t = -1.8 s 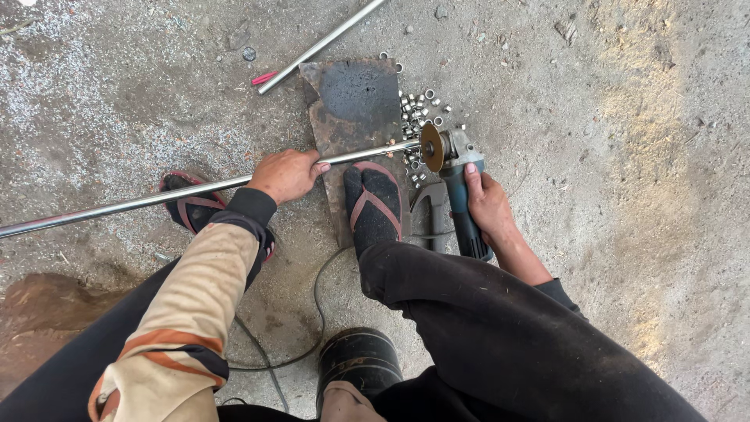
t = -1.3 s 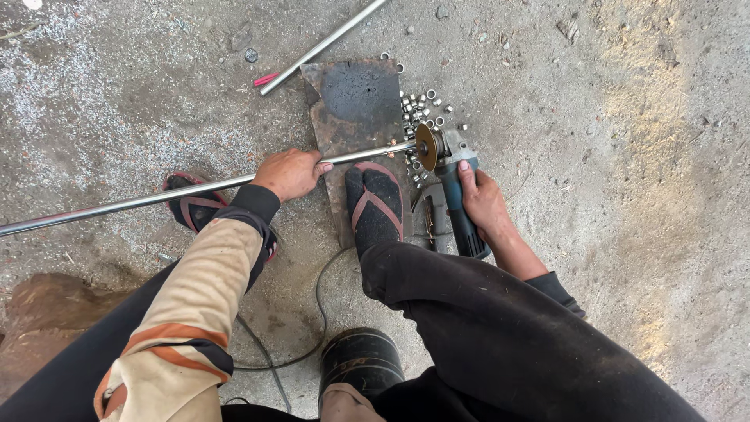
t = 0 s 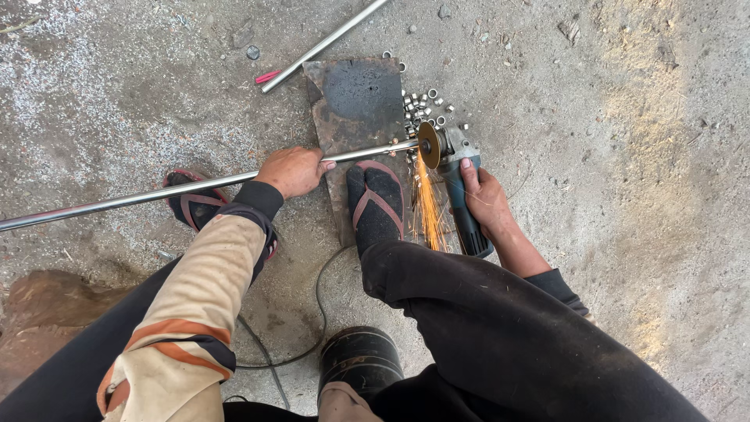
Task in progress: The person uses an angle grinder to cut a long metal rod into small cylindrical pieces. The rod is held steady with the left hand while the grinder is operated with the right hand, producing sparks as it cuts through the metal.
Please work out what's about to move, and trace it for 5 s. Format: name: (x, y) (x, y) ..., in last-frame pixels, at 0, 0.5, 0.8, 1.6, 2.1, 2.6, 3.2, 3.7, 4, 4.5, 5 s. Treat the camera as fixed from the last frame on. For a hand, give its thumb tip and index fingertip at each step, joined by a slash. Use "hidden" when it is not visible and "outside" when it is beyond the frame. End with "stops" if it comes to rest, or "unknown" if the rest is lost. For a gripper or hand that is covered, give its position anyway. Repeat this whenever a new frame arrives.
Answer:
left hand: (333, 164)/(313, 169) (333, 164)/(315, 164) (317, 160)/(304, 169) (320, 164)/(304, 166) (320, 167)/(303, 165) (319, 171)/(305, 163) stops

